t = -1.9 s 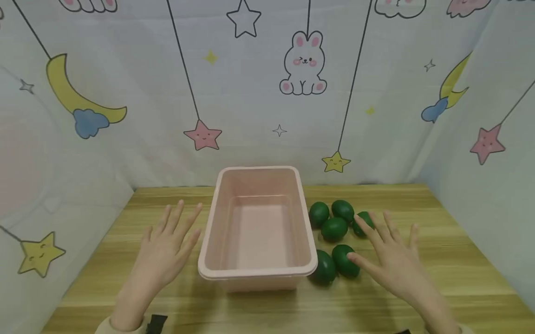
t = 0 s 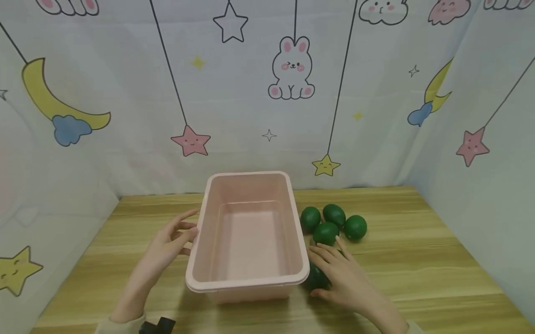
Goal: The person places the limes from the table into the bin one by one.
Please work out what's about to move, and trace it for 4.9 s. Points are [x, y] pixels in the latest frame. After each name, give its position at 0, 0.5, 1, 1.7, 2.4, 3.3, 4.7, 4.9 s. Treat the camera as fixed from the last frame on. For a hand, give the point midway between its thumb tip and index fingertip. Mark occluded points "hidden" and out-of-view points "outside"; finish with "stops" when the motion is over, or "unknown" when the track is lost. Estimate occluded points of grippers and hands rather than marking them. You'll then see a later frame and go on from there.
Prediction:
green lime: [315, 276] [315, 277] [314, 276] [315, 276] [317, 269] [321, 257] [322, 238] [320, 235]
right hand: [302, 270] [303, 273] [303, 275] [304, 275] [307, 264] [308, 253] [313, 235] [310, 232]

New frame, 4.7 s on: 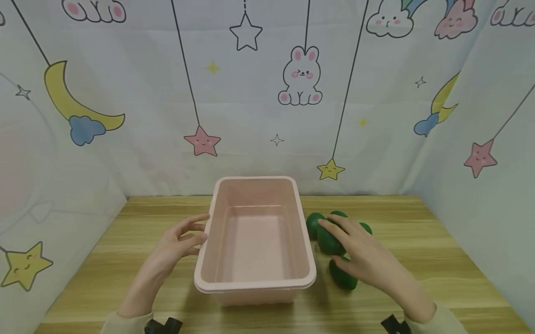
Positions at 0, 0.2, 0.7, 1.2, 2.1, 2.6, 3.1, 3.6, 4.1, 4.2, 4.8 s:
green lime: [331, 239] [329, 236] [323, 228] [316, 221] [306, 203] [298, 196] [288, 188] [274, 184] [261, 186] [259, 188] [252, 195]
right hand: [321, 237] [319, 234] [314, 227] [309, 221] [297, 209] [288, 203] [278, 195] [265, 192] [253, 195] [251, 196] [245, 200]

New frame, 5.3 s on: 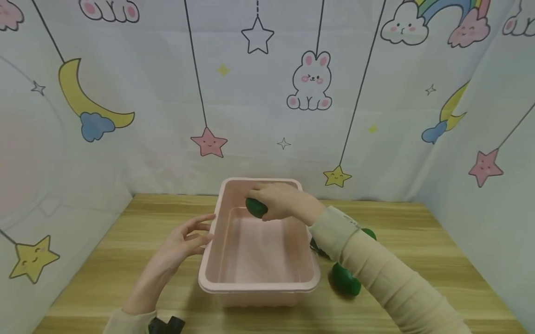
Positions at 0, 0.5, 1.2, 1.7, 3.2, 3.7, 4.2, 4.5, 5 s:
green lime: [257, 205] [256, 211] [284, 250] stops
right hand: [249, 208] [250, 210] [258, 207] [262, 205] [283, 206] [291, 215] [295, 225] [299, 230] [309, 237]

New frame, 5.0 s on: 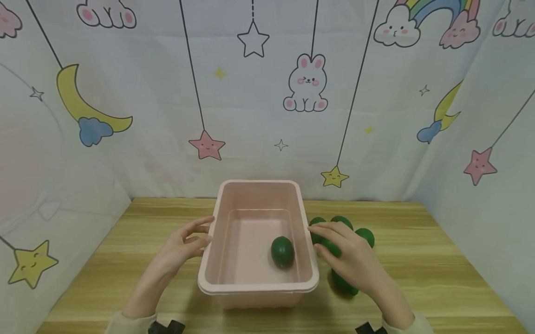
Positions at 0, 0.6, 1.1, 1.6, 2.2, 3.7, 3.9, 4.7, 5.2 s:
right hand: [307, 237] [317, 247] [324, 253] [329, 257] [331, 261] [330, 272] stops

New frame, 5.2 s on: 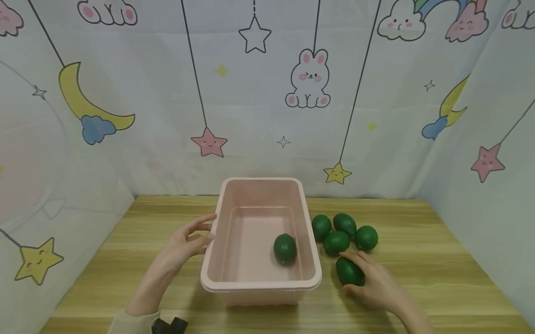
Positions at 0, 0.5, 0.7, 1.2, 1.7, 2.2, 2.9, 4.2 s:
green lime: [350, 272] [349, 266] [349, 263] [348, 257] [345, 248] [340, 237] [330, 225] [307, 211]
right hand: [336, 266] [335, 262] [335, 260] [332, 254] [329, 245] [325, 236] [315, 223] [294, 211]

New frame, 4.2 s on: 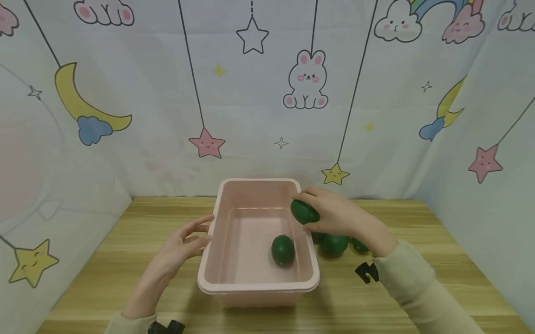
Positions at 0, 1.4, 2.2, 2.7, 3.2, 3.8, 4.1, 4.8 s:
green lime: [305, 212] [281, 198] [265, 207] [265, 209] [268, 213] [276, 228] stops
right hand: [292, 212] [269, 202] [256, 211] [257, 213] [261, 214] [261, 212] [262, 210] [265, 205]

